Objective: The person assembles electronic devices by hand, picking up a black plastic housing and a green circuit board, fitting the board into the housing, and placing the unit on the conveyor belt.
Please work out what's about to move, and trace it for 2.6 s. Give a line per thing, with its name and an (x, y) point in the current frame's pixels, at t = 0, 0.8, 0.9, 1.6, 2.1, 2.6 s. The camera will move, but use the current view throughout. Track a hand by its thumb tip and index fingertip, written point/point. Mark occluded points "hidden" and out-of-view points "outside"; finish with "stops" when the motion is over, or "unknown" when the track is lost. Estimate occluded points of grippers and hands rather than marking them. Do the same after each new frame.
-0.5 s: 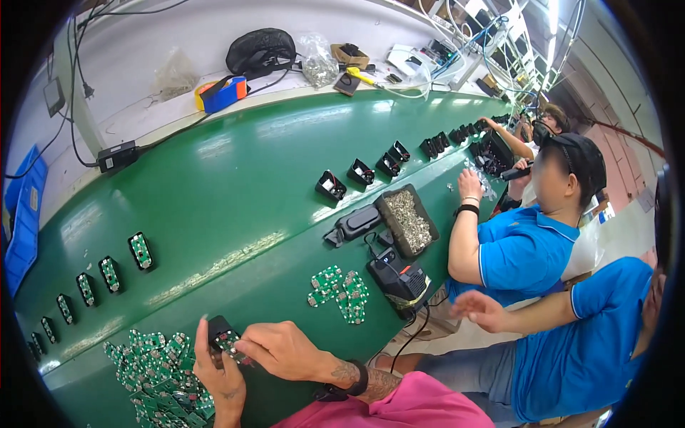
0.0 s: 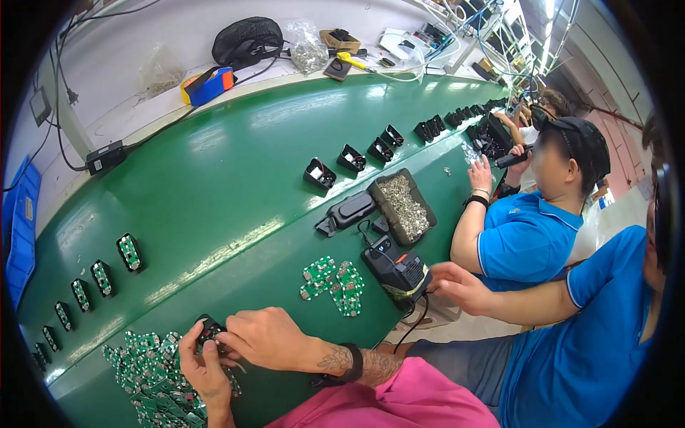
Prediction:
black plastic housing: (209, 331) (203, 342) (202, 349) (183, 278) (157, 233) (157, 233)
green circuit board: (211, 344) (203, 347) (202, 348) (182, 277) (157, 232) (157, 232)
black plastic housing: (319, 173) (319, 173) (319, 173) (319, 173) (319, 173) (270, 196)
left hand: (209, 343)/(198, 322) (212, 347)/(202, 334) (201, 341)/(199, 332) (211, 337)/(182, 317) (221, 344)/(203, 326) (242, 342)/(215, 317)
right hand: (224, 337)/(237, 330) (226, 352)/(201, 315) (228, 363)/(201, 309) (197, 298)/(200, 268) (202, 228)/(216, 198) (270, 215)/(281, 198)

